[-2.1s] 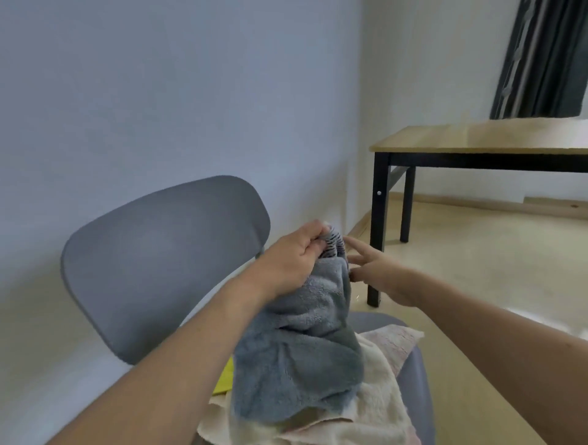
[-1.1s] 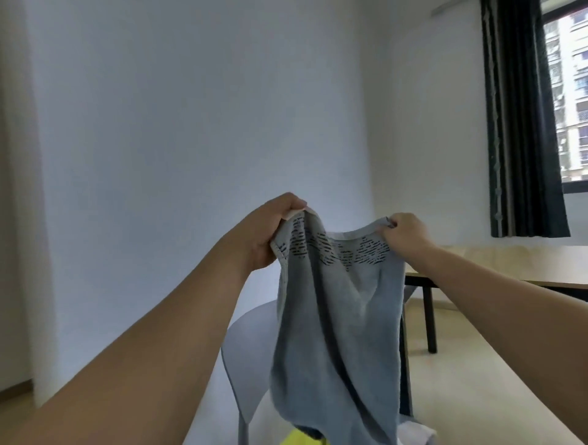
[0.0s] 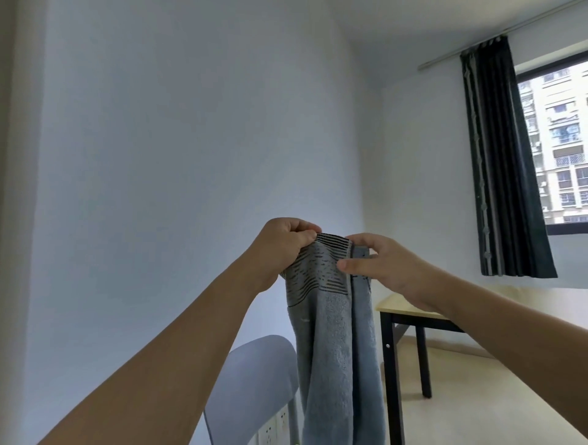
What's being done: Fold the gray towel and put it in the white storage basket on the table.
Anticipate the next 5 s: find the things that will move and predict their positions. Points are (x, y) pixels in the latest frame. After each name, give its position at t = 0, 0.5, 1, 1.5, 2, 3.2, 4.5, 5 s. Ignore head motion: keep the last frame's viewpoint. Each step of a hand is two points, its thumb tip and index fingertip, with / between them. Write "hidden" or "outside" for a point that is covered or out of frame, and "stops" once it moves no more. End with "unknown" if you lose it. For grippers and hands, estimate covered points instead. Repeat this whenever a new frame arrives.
gray towel with striped border: (336, 349) (367, 352) (331, 275) (360, 162) (410, 197) outside outside outside
left hand: (313, 233)/(323, 234) (346, 250)/(338, 277) (314, 151)/(310, 159) outside (340, 56)/(324, 60) (331, 401)/(339, 408) outside outside
right hand: (336, 267)/(335, 250) (368, 233)/(361, 239) (390, 154)/(376, 155) outside (445, 12)/outside (429, 406)/(413, 411) outside outside

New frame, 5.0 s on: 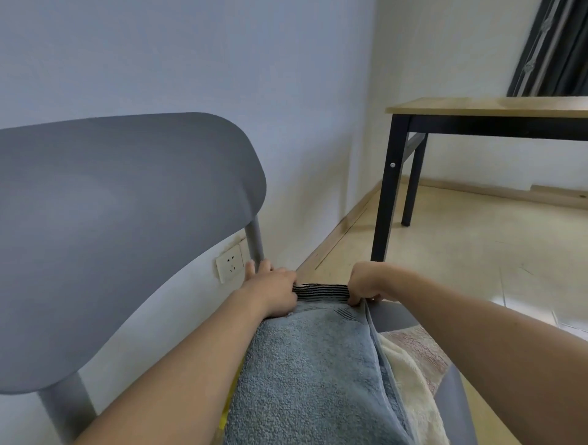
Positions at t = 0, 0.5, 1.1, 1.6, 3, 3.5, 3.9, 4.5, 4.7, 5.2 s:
gray towel with striped border: (312, 376) (343, 409) hidden hidden (350, 393) (415, 281) outside outside outside outside
left hand: (289, 291)/(291, 287) (288, 235)/(257, 233) unknown
right hand: (348, 300)/(352, 295) (408, 217)/(420, 222) unknown

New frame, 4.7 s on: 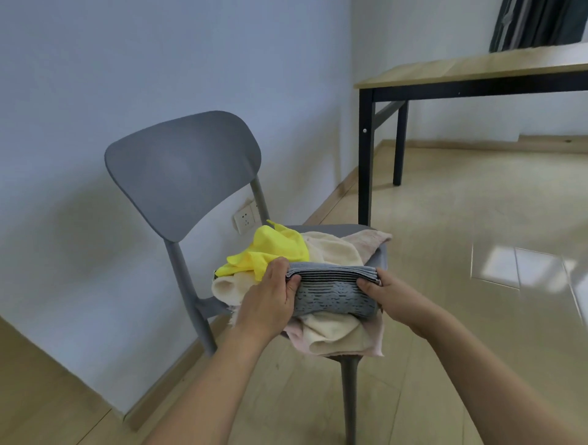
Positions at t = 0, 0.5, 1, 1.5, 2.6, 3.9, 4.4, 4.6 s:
gray towel with striped border: (331, 291) (331, 285) (330, 283) (338, 260) (377, 178) outside outside outside
left hand: (298, 271)/(289, 268) (296, 261)/(293, 267) (295, 259)/(288, 268) (297, 225)/(296, 235) (349, 154)/(346, 167) outside outside outside
right hand: (357, 278)/(354, 276) (353, 267)/(358, 269) (350, 253)/(359, 274) (368, 227)/(362, 230) (392, 162)/(390, 178) outside outside outside

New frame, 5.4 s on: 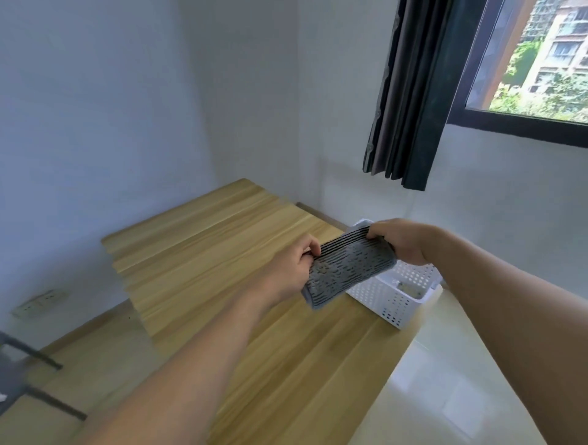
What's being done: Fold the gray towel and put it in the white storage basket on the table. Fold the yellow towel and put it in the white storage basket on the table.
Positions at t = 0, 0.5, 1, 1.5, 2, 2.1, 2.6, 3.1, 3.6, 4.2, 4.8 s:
gray towel with striped border: (347, 265) (398, 242) (385, 272) (381, 289) (391, 272) (391, 272) (391, 272) (391, 272) hidden hidden hidden
left hand: (310, 253)/(320, 258) (373, 240)/(380, 240) (370, 264)/(371, 266) (367, 278)/(364, 282) (377, 251)/(371, 252) (376, 244)/(370, 244) (305, 251)/(299, 238) (204, 284)/(202, 261) outside outside outside
right hand: (367, 236)/(364, 243) (407, 220)/(406, 226) (391, 253)/(390, 253) (390, 267)/(385, 261) (401, 241)/(395, 241) (402, 235)/(395, 233) (346, 250)/(341, 242) (248, 293)/(253, 277) outside/(31, 314) outside outside

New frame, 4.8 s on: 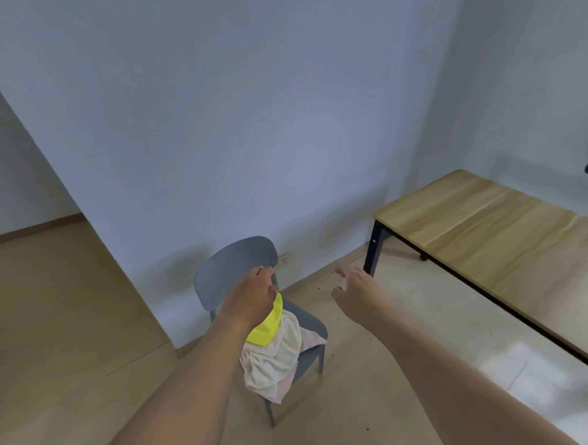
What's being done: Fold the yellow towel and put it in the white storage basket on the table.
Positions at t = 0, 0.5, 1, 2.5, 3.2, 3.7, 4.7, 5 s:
yellow towel: (266, 326) (266, 326) (263, 327) (238, 369) (255, 380) (247, 382) (256, 388) (238, 383)
left hand: (270, 284)/(271, 274) (228, 265)/(232, 267) (257, 293)/(256, 297) (220, 335)/(224, 339) (243, 360)/(240, 361) (248, 353)/(244, 358) (245, 370)/(243, 373) (232, 352)/(234, 344)
right hand: (337, 285)/(337, 264) (287, 270)/(291, 267) (277, 292)/(283, 288) (268, 331)/(269, 328) (277, 365)/(261, 369) (242, 380)/(253, 364) (269, 373)/(262, 379) (258, 368)/(256, 366)

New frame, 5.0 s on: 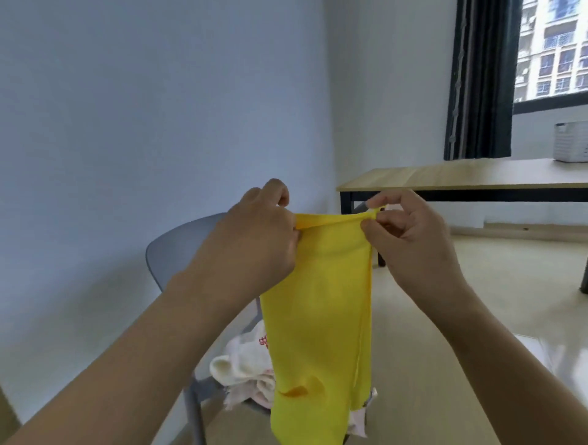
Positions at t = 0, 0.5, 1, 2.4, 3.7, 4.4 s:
yellow towel: (322, 321) (318, 326) (296, 272) (303, 382) (332, 404) (320, 409)
left hand: (301, 220)/(291, 229) (301, 195)/(262, 214) (254, 188)/(253, 176) (271, 333)/(278, 325) (296, 354)/(301, 353) (288, 351)/(291, 350)
right hand: (365, 220)/(362, 210) (354, 208)/(343, 222) (340, 171)/(329, 172) (311, 336)/(299, 320) (357, 359)/(341, 354) (348, 377)/(337, 375)

